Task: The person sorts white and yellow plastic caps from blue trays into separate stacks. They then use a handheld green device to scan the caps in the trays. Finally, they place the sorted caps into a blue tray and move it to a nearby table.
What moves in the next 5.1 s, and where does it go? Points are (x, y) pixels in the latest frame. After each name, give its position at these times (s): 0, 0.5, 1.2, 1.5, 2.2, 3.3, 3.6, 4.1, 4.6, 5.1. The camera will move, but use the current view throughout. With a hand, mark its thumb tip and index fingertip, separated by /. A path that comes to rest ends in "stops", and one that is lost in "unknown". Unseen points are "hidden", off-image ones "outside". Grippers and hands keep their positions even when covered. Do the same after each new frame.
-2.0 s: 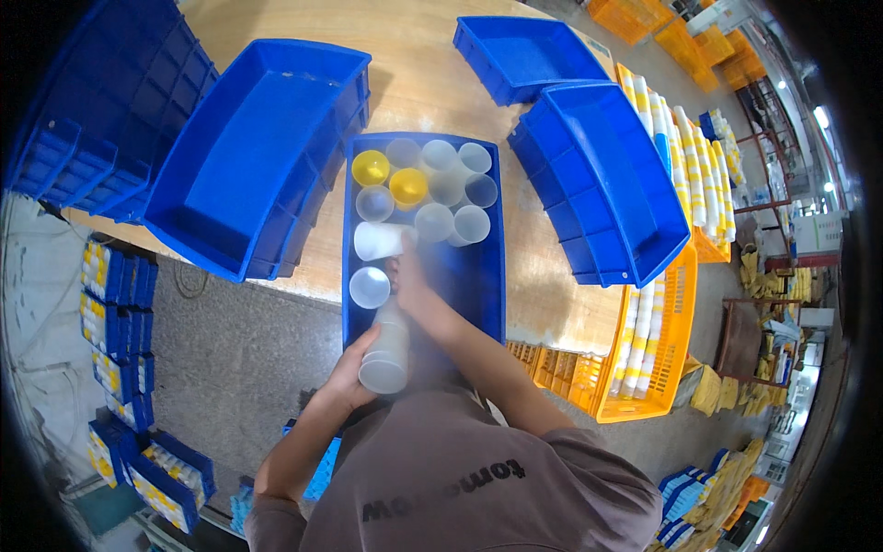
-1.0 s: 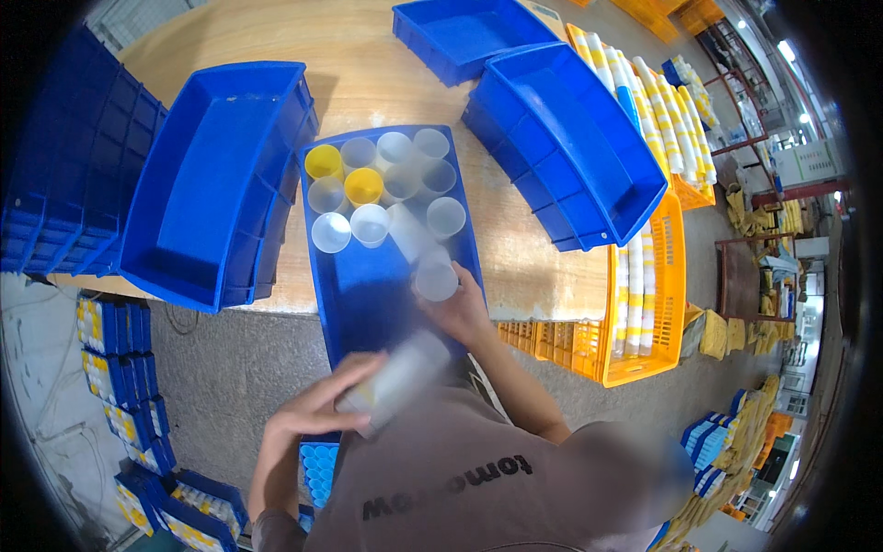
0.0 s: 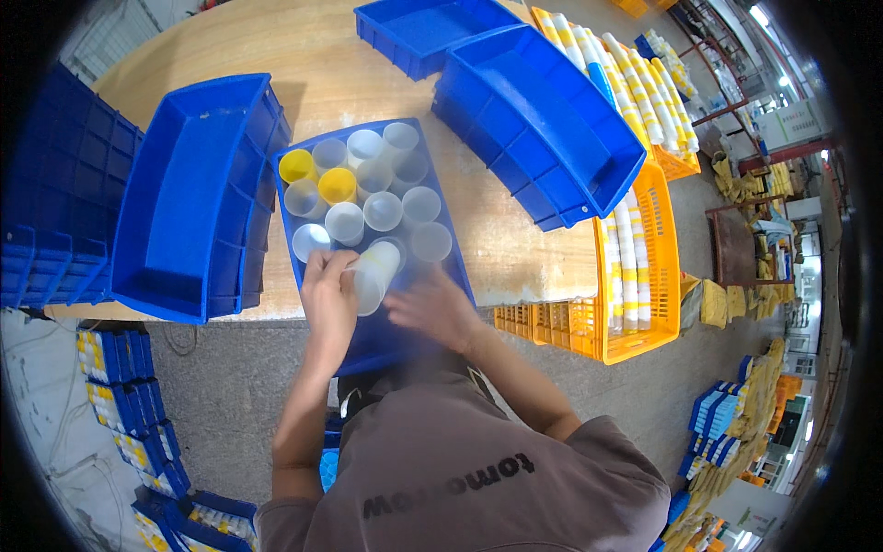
short stack of translucent cups: (373, 276) (323, 332) (319, 277) stops
long stack of white and yellow cups: hidden hidden hidden hidden (597, 248) (570, 267) (437, 427) (356, 525) (403, 490) (356, 475)
left hand: (344, 271)/(352, 254) (294, 334)/(306, 309) (370, 315)/(373, 293) (410, 323)/(408, 302) (564, 338)/(557, 320) (544, 316)/(507, 245) (241, 384)/(261, 346) (299, 462)/(343, 436) (378, 403)/(408, 387) (380, 388)/(395, 388)
right hand: (435, 262)/(401, 280) (384, 270)/(353, 282) (474, 312)/(449, 308) (574, 282)/(558, 275) (602, 314)/(607, 307) (570, 409)/(593, 381) (549, 464)/(533, 432) (376, 437)/(355, 424) (388, 326)/(359, 356) (356, 305)/(348, 316)

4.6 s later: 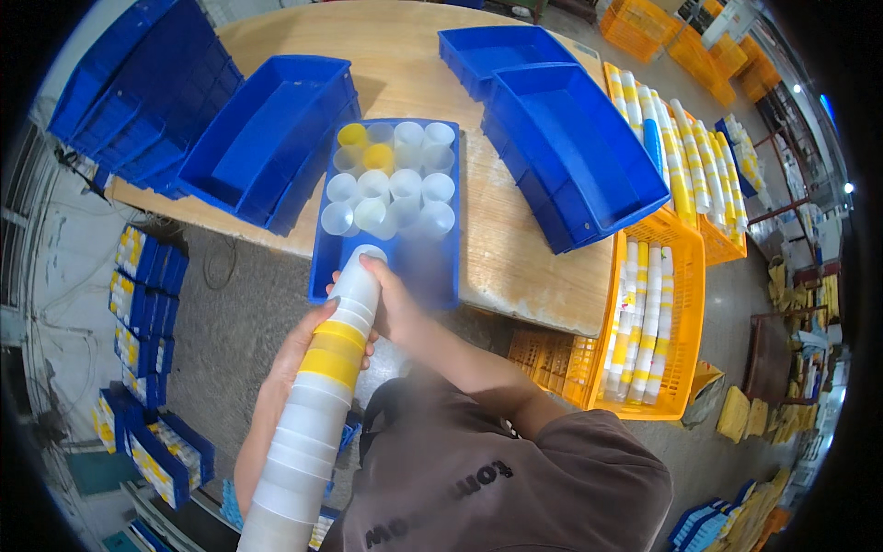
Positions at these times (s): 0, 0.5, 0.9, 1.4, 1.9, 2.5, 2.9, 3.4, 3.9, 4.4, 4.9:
long stack of white and yellow cups: (315, 407) (288, 385) (266, 380) (265, 384) (300, 394) (298, 388) (297, 375) (289, 399) (266, 392) (242, 389) (238, 405)
translucent plastic cup: hidden hidden hidden hidden (408, 264) (498, 264) hidden hidden hidden hidden hidden
translucent plastic cup: hidden hidden hidden hidden hidden hidden hidden (367, 270) (400, 246) stops
translucent plastic cup: hidden hidden hidden hidden hidden hidden hidden hidden (369, 275) (429, 250) (429, 250)
translucent plastic cup: hidden hidden hidden hidden hidden hidden hidden hidden hidden (319, 270) (361, 245)
left hand: (326, 300)/(362, 314) (336, 296)/(355, 318) (344, 275)/(360, 300) (344, 281)/(357, 300) (372, 289)/(388, 305) (359, 280)/(388, 295) (356, 262)/(384, 281) (368, 296)/(364, 311) (326, 296)/(349, 318) (295, 292)/(310, 312) (270, 317)/(300, 335)
right hand: (365, 253)/(336, 276) (354, 244)/(347, 255) (373, 238)/(361, 247) (367, 242)/(355, 251) (416, 242)/(403, 255) (494, 254)/(520, 228) (417, 220)/(383, 232) (368, 241)/(357, 256) (384, 261)/(362, 265) (316, 270)/(306, 274) (325, 268)/(310, 280)

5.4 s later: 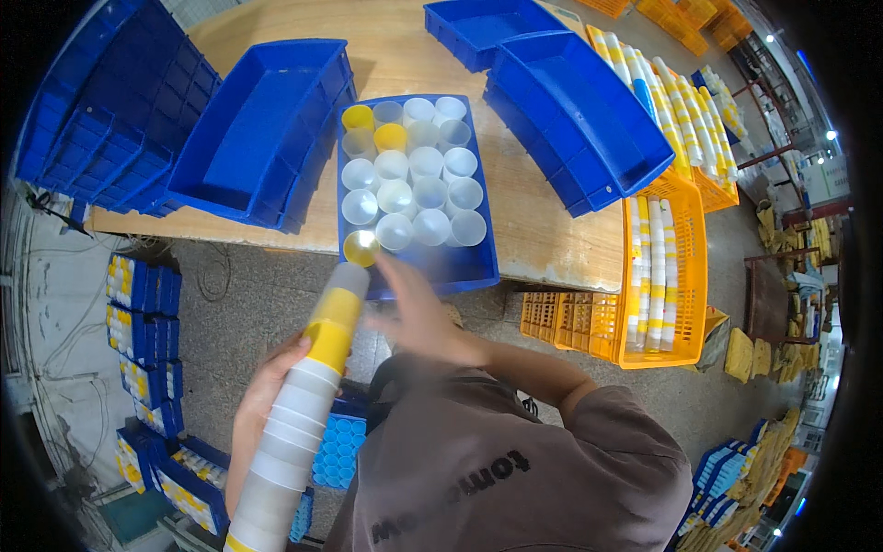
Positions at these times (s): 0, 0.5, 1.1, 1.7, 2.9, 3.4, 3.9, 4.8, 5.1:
blue plastic tray of cups: (415, 195) (415, 195) (415, 195) (415, 195) (401, 204) (360, 389) (286, 454) (140, 397) (118, 385)
long stack of white and yellow cups: (294, 425) (312, 425) (287, 433) (273, 433) (499, 213) (383, 174) (212, 171) hidden hidden
translucent plastic cup: (345, 287) (463, 263) (463, 263) (463, 263) (463, 263) (463, 263) hidden hidden hidden
yellow plastic cup: (335, 315) (402, 291) (420, 275) (434, 263) stops
white plastic cup: hidden hidden (341, 309) (396, 269) (402, 265) stops
left hand: (308, 334)/(336, 333) (370, 347)/(369, 330) (321, 376)/(308, 344) (302, 389)/(302, 345) (391, 291)/(401, 284) (336, 452)/(338, 455) (322, 490)/(332, 483) (151, 412)/(159, 415) (133, 398)/(142, 398)
right hand: (372, 307)/(375, 267) (396, 333)/(377, 314) (392, 315)/(382, 274) (361, 343)/(341, 289) (539, 279)/(526, 271) (458, 245)/(430, 223) (242, 219)/(253, 213) (114, 332)/(114, 330) (133, 318)/(135, 314)

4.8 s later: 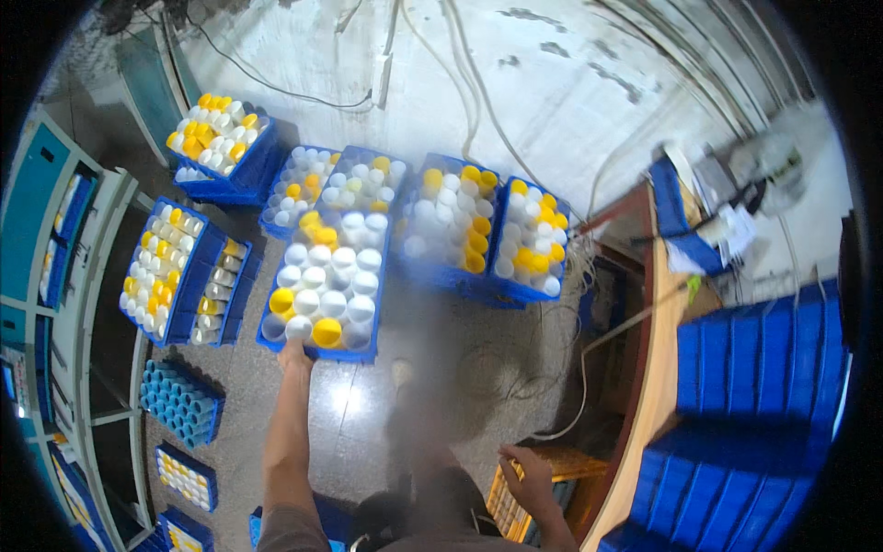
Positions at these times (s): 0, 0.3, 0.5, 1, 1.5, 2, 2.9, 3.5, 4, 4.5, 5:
blue plastic tray of cups: (327, 283) (352, 184) (180, 292) (180, 292) (180, 292) (180, 292) (180, 292) (180, 292) hidden hidden hidden
left hand: (301, 324)/(297, 327) (324, 222)/(324, 232) (331, 266)/(312, 274) (293, 517)/(300, 523) outside/(247, 551) outside unknown
right hand: (502, 462)/(505, 449) (497, 413)/(501, 401) (480, 409)/(484, 397) (292, 395)/(288, 375) (161, 492)/(158, 482) outside unknown

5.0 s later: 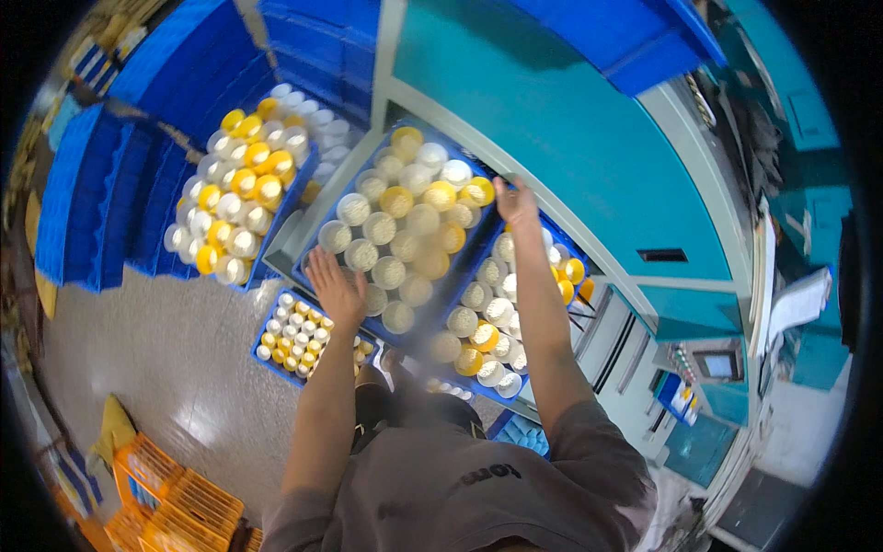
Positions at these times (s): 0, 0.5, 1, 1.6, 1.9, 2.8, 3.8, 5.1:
bunch of filled white cups: (338, 257) (334, 259) (319, 255) (222, 123) (234, 123) (240, 112) stops
bunch of filled white cups: (392, 308) (383, 289) (383, 288) (285, 120) (274, 127) (296, 124) stops
bunch of filled white and yellow cups: (458, 348) (458, 348) (458, 348) (458, 348) (458, 348) (468, 339) (220, 143) (221, 137)
bunch of filled white cups: (502, 375) (502, 375) (502, 375) hidden hidden (506, 370) (261, 143) (267, 153)
left hand: (359, 271)/(329, 249) (342, 274)/(333, 267) (319, 271)/(318, 273) (208, 123)/(210, 120) (226, 123)/(226, 121) (459, 363)/(457, 358) (205, 140)/(204, 138) (416, 187)/(432, 164)
right hand: (508, 173)/(502, 172) (384, 327)/(382, 304) (383, 320)/(388, 310) (293, 124)/(295, 121) (283, 135)/(284, 129) (479, 404)/(492, 382) (266, 156)/(270, 156) (453, 227)/(473, 184)

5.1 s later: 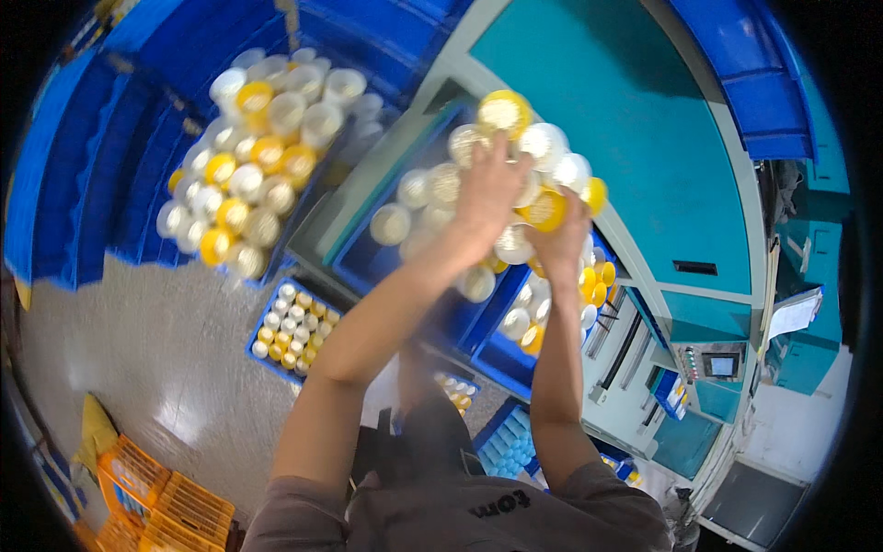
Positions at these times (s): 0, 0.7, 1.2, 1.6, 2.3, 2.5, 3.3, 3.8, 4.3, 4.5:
large bunch of filled white and yellow cups: (527, 172) (327, 367) (319, 333) (324, 332) (320, 326) stops
bunch of filled white cups: (411, 214) hidden hidden hidden hidden hidden (412, 213) (300, 392) (287, 362) (277, 352)
bunch of filled white and yellow cups: (483, 265) hidden hidden hidden hidden hidden (471, 251) (390, 421) (328, 379) (315, 372)
left hand: (504, 179)/(525, 157) (307, 382)/(315, 366) (292, 332)/(306, 314) (307, 333)/(314, 319) (299, 311)/(296, 292) (304, 309)/(296, 291) (411, 219)/(420, 213) (293, 406)/(305, 396) (289, 369)/(292, 364) (278, 360)/(281, 353)
right hand: (528, 226)/(558, 185) (332, 397)/(340, 375) (326, 348)/(339, 327) (341, 355)/(351, 338) (383, 434)/(383, 424) (380, 432)/(381, 422) (468, 255)/(468, 256) (393, 431)/(393, 421) (327, 386)/(329, 381) (313, 377)/(317, 370)

